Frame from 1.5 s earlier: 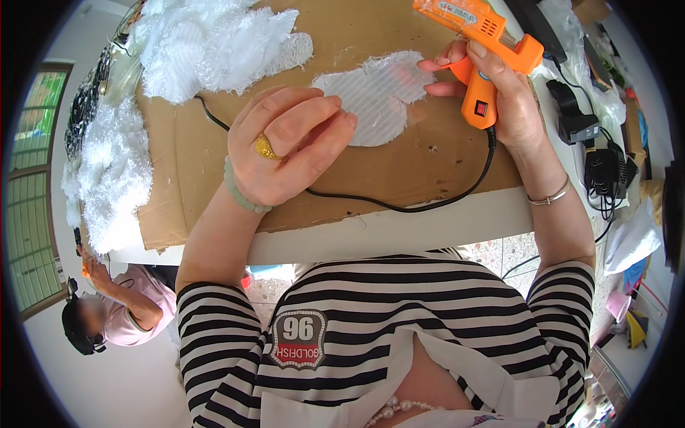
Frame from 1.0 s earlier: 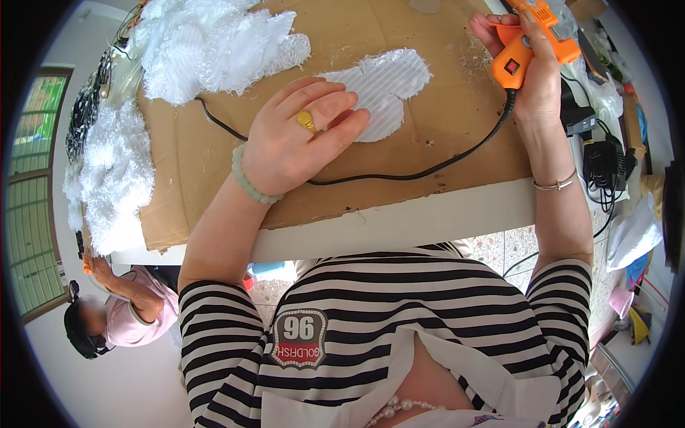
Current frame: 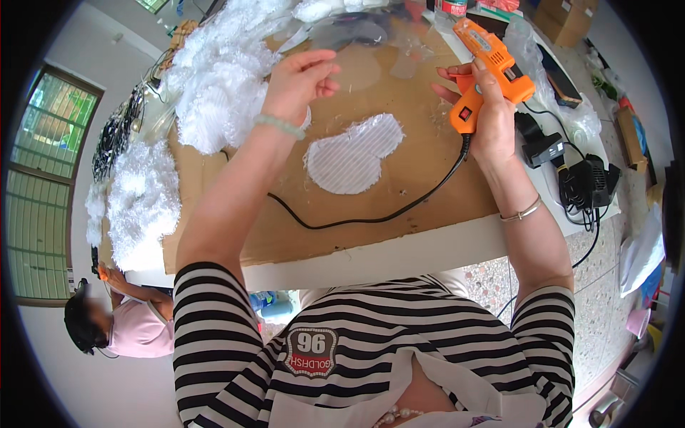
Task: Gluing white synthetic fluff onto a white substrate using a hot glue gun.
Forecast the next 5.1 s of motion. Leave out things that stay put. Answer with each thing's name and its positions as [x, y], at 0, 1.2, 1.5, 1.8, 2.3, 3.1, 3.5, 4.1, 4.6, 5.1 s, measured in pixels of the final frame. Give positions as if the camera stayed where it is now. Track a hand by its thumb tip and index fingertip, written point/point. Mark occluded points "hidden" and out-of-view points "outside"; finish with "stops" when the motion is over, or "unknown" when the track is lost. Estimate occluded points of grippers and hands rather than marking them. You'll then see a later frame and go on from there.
orange hot glue gun: [490, 66] [436, 99] [443, 95] [445, 95] [442, 95] [448, 92] [437, 96] [441, 95] [452, 93] [443, 99]
white ribbed fabric cutout: [353, 153] [357, 152] [357, 150] [355, 160] [365, 161] stops
left hand: [328, 64]/[331, 56] [353, 194]/[356, 187] [352, 191]/[355, 186] [336, 199]/[339, 196] [332, 162]/[330, 151] [397, 123]/[399, 120] [314, 128]/[314, 121] [347, 207]/[348, 183] [345, 212]/[350, 183] [345, 217]/[354, 187]
right hand: [479, 61]/[460, 58] [417, 100]/[411, 101] [425, 101]/[417, 97] [421, 101]/[417, 98] [426, 102]/[415, 102] [429, 91]/[424, 89] [430, 101]/[416, 105] [433, 101]/[421, 113] [446, 99]/[428, 111] [438, 103]/[424, 111]

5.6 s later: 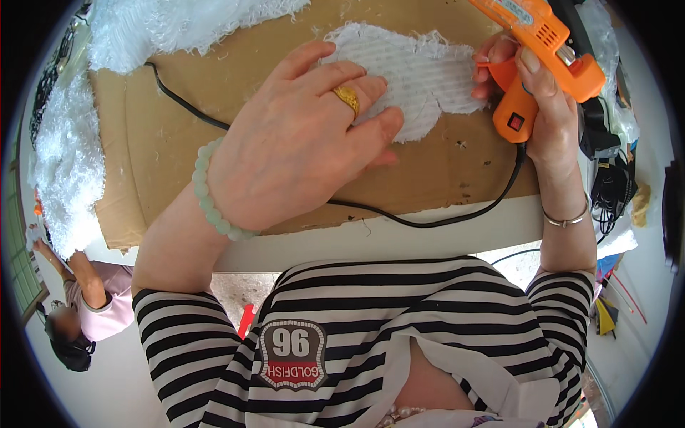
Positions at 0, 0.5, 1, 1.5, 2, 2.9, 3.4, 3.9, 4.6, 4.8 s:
orange hot glue gun: [537, 47] [559, 55] [570, 54] [556, 51] [537, 44] [577, 76] [505, 61] [491, 55] [487, 55] [496, 63]
right hand: [533, 49]/[498, 55] [559, 61]/[514, 57] [572, 59]/[526, 49] [561, 63]/[511, 51] [550, 53]/[506, 60] [589, 110]/[538, 85] [499, 97]/[485, 77] [475, 82]/[467, 60] [469, 87]/[474, 76] [477, 92]/[483, 82]

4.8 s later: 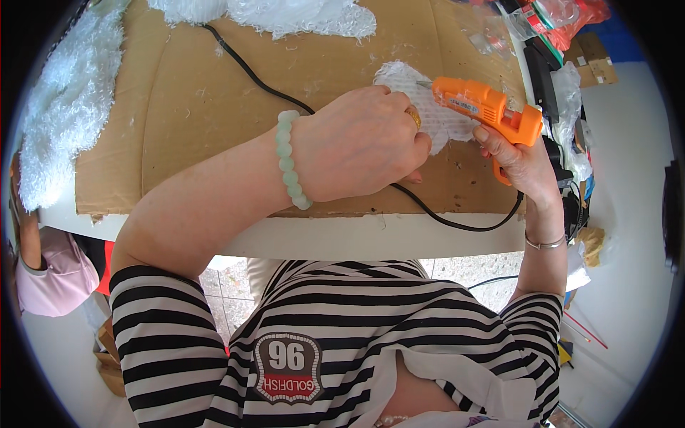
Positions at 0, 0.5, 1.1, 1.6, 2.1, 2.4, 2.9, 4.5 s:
orange hot glue gun: [490, 111] [493, 111] [474, 103] [516, 126] [491, 120] [483, 112] [517, 133] [525, 139]
left hand: [408, 168]/[390, 145] [408, 173]/[390, 145] [408, 175]/[391, 145] [396, 177]/[401, 144] stops
right hand: [475, 129]/[477, 125] [486, 135]/[479, 122] [459, 126]/[462, 117] [503, 149]/[499, 136] [478, 142]/[480, 132] [469, 136]/[472, 120] [503, 154]/[501, 138] [512, 158]/[510, 148]

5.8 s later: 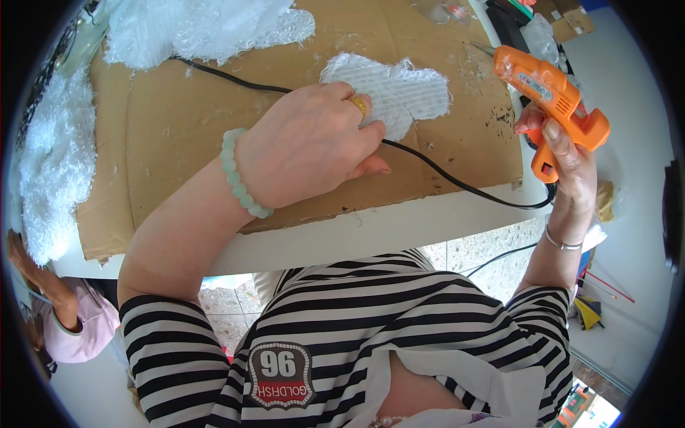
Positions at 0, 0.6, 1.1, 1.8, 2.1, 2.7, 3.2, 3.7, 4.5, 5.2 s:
orange hot glue gun: [553, 101] [469, 50] [473, 59] [458, 60] [454, 62] [476, 68] [485, 66] [457, 54] [472, 57] [447, 39]
long translucent glue stick: hidden hidden hidden hidden hidden hidden hidden hidden [645, 156] [559, 188]
left hand: [376, 166]/[359, 137] [369, 164]/[365, 132] [378, 160]/[379, 125] [134, 56]/[155, 36] [58, 90]/[66, 76] [92, 49]/[96, 48] [97, 43]/[99, 40] unknown
right hand: [543, 127]/[526, 116] [471, 60]/[438, 62] [471, 66]/[442, 62] [456, 68]/[426, 66] [449, 73]/[421, 70] [477, 76]/[447, 80] [487, 78]/[456, 77] [455, 66]/[426, 64] [444, 57]/[429, 46] [419, 60]/[407, 55]

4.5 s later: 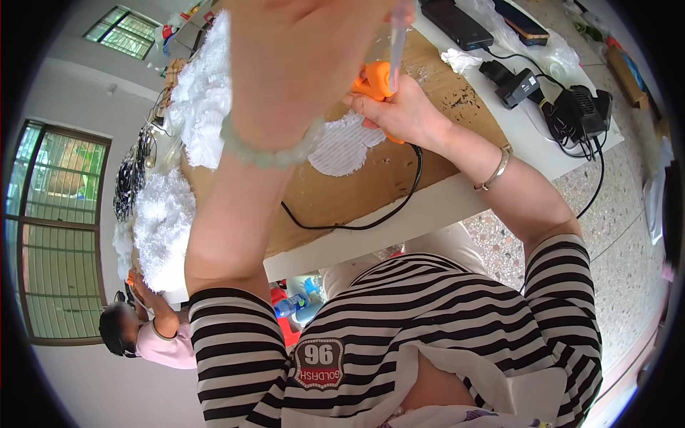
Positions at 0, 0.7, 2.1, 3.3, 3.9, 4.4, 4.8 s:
orange hot glue gun: [375, 81] [352, 84] [349, 95] [343, 114] [351, 114] [344, 118] [344, 107]
long translucent glue stick: [400, 27] [498, 130] [426, 99] [442, 101] [444, 108] [505, 119] [435, 101]
left hand: outside [522, 161]/[528, 145] [502, 148]/[490, 140] [483, 152]/[478, 148] [489, 158]/[488, 142] [494, 140]/[480, 129] [486, 161]/[480, 149]
right hand: [346, 102]/[346, 96] [333, 115]/[343, 110] [336, 119]/[345, 118] [339, 135]/[336, 129] [354, 127]/[345, 123] [343, 122]/[338, 126] [339, 134]/[335, 128]

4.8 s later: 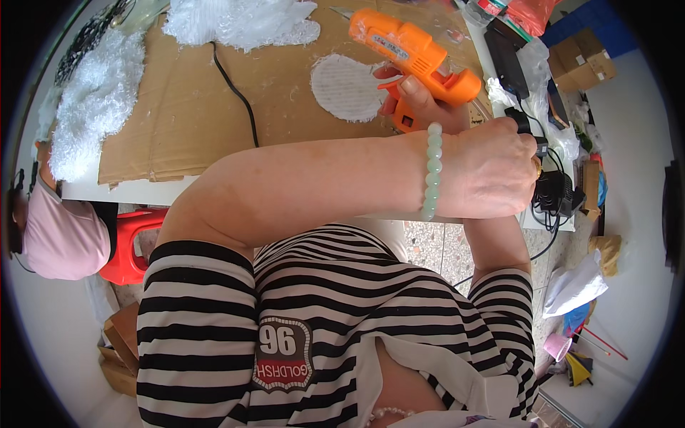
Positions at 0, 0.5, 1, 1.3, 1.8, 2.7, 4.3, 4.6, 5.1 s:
orange hot glue gun: [415, 60] [414, 60] [422, 58] [449, 64] [388, 37] [391, 78] [463, 100] [445, 88] [434, 99]
long translucent glue stick: [487, 116] [486, 106] [498, 117] [527, 156] [545, 134] [497, 139] [533, 182] [541, 145] [512, 124]
left hand: [497, 188]/[497, 176] [504, 190]/[511, 177] [507, 212]/[527, 194] [393, 146]/[397, 106] [419, 125]/[413, 75] [397, 160]/[400, 127] [346, 137]/[352, 112] [342, 145]/[352, 116] [328, 156]/[353, 118]
right hand: [396, 79]/[383, 69] [380, 97]/[393, 81] [383, 88]/[390, 73] [419, 90]/[405, 58] [430, 155]/[444, 114] [469, 145]/[463, 123] [462, 117]/[426, 99] [445, 100]/[423, 108] [429, 109]/[424, 119]

